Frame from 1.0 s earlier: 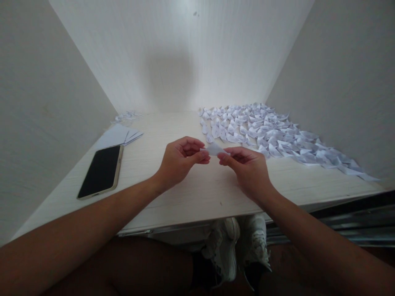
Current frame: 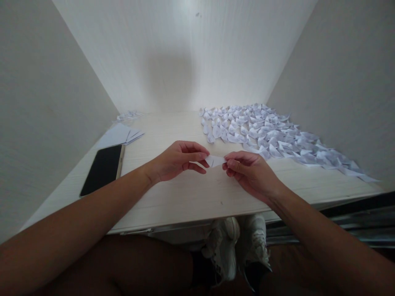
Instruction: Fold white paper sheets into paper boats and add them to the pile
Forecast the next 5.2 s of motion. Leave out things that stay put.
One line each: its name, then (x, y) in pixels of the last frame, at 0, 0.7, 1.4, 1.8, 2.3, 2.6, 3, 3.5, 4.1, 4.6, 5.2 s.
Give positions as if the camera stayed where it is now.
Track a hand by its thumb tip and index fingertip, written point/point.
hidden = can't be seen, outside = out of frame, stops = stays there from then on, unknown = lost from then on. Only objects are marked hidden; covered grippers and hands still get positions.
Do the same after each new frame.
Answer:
white folded paper boat: (215, 161) (213, 165) (214, 166) (212, 166) (213, 175) (214, 180) (219, 189) (217, 164) (216, 156) (221, 159) (218, 174)
left hand: (209, 156)/(207, 155) (207, 160)/(212, 164) (205, 161)/(211, 164) (205, 163)/(206, 165) (206, 174)/(211, 178) (211, 183)/(208, 185) (217, 193)/(207, 200) (212, 159)/(208, 170) (208, 146)/(209, 160) (213, 152)/(213, 161) (215, 165)/(214, 171)
right hand: (225, 162)/(226, 159) (223, 164)/(215, 163) (226, 163)/(213, 163) (224, 164)/(214, 164) (219, 170)/(216, 170) (218, 172)/(218, 171) (224, 186)/(226, 190) (227, 166)/(224, 168) (226, 156)/(226, 160) (230, 163)/(228, 162) (225, 172)/(226, 177)

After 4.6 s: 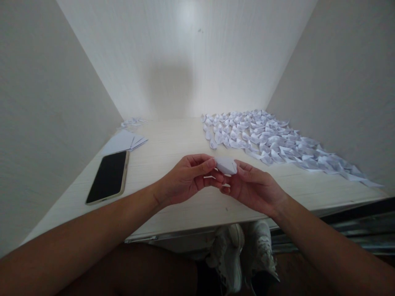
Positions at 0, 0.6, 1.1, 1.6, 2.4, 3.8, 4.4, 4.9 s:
white folded paper boat: (226, 166) (225, 181) (224, 194) (226, 174) (219, 177) (216, 181) (218, 172) (222, 170)
left hand: (219, 160)/(219, 168) (221, 172)/(220, 178) (227, 186)/(224, 190) (228, 185)/(226, 180) (229, 181)/(221, 175) (225, 176)/(222, 178) (226, 177)/(221, 173) (221, 172)/(217, 167)
right hand: (236, 170)/(232, 169) (232, 179)/(232, 184) (228, 199)/(226, 192) (229, 180)/(228, 181) (218, 180)/(219, 179) (214, 178)/(215, 191) (218, 174)/(221, 182) (223, 170)/(225, 162)

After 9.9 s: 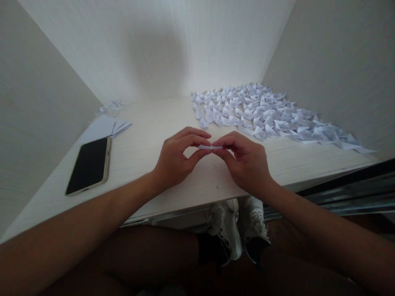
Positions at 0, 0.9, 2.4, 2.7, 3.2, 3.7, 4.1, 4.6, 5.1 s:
white folded paper boat: (210, 147) (210, 149) (209, 143) (209, 144) (210, 150) (208, 154) stops
left hand: (212, 149)/(212, 146) (211, 151)/(212, 150) (205, 141)/(207, 140) (205, 145)/(209, 138) (208, 150)/(207, 143) (205, 159)/(206, 149) (208, 160)/(206, 154) (215, 154)/(207, 150) (217, 157)/(206, 152)
right hand: (214, 147)/(212, 148) (214, 149)/(210, 155) (214, 143)/(213, 139) (215, 143)/(214, 139) (212, 148)/(213, 143) (210, 155)/(213, 148) (206, 163)/(212, 156) (203, 152)/(209, 151) (203, 153)/(208, 156)

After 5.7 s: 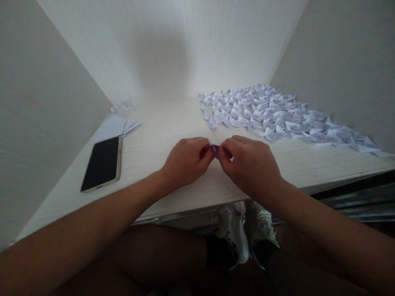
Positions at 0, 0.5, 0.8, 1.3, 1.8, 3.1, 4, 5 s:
white folded paper boat: (215, 150) (208, 147) (207, 145) (217, 147) (224, 151) (222, 157) (248, 131) (246, 132)
left hand: (212, 149)/(204, 160) (207, 148)/(206, 160) (208, 147)/(206, 160) (219, 154)/(212, 149) (221, 155)/(219, 154) (217, 158)/(215, 162) (209, 152)/(212, 152) unknown
right hand: (219, 147)/(222, 155) (217, 152)/(212, 155) (214, 151)/(209, 156) (224, 148)/(216, 151) (226, 157)/(231, 157) (228, 159)/(229, 162) (249, 138)/(252, 130) (230, 163)/(243, 176)

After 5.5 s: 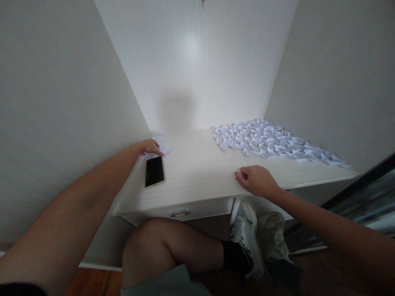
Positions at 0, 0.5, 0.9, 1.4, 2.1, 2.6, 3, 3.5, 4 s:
white paper sheet: (156, 152) (155, 150) (152, 150) (154, 143) hidden hidden (229, 221) (205, 160) (193, 156)
left hand: (164, 155)/(158, 150) (163, 155)/(157, 148) (159, 146)/(155, 145) (158, 131)/(155, 127) unknown
right hand: (237, 172)/(245, 181) (238, 172)/(246, 181) (238, 172)/(245, 180) (240, 170)/(243, 174) (241, 173)/(246, 169) (240, 173)/(243, 166) (244, 172)/(248, 172) (218, 164)/(212, 161) (200, 155)/(202, 158)

